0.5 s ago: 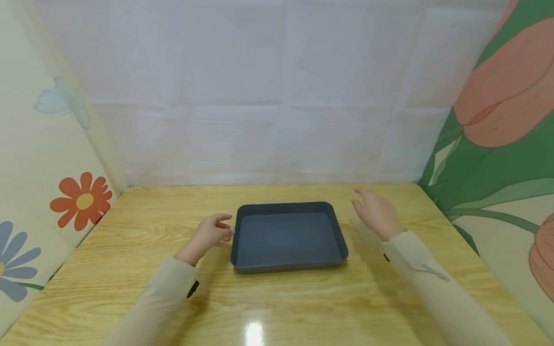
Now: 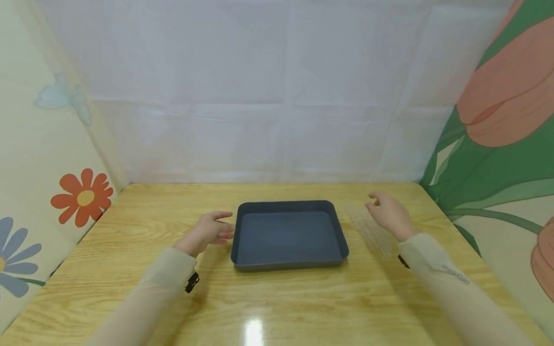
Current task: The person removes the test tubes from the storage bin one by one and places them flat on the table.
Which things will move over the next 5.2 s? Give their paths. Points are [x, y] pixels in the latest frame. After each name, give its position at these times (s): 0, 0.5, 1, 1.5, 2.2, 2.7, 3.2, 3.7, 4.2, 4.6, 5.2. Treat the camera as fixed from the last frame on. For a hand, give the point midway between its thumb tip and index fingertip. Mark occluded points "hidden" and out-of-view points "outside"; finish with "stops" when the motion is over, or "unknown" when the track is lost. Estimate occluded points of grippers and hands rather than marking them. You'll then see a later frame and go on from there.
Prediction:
clear test tube: [378, 226] [378, 226] [378, 226] [378, 226] [378, 226] [378, 226] [379, 224] [386, 224] [390, 221] [389, 218] [377, 216]
right hand: [358, 199] [367, 209] [373, 214] [373, 214] [370, 215] [367, 216] [370, 220] [372, 218] [377, 211] [375, 209] [363, 206]

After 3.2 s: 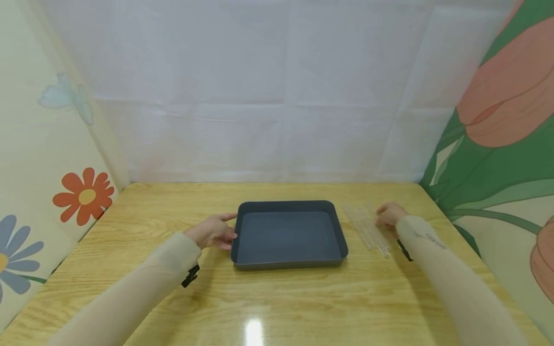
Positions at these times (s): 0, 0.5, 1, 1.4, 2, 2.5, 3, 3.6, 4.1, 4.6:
clear test tube: [379, 224] [385, 223] [390, 221] [389, 218] [377, 216] [364, 219] [352, 220] [337, 224] [327, 225] [319, 225]
right hand: [369, 220] [372, 218] [377, 211] [375, 209] [363, 206] [351, 209] [338, 213] [324, 214] [314, 215] [306, 214]

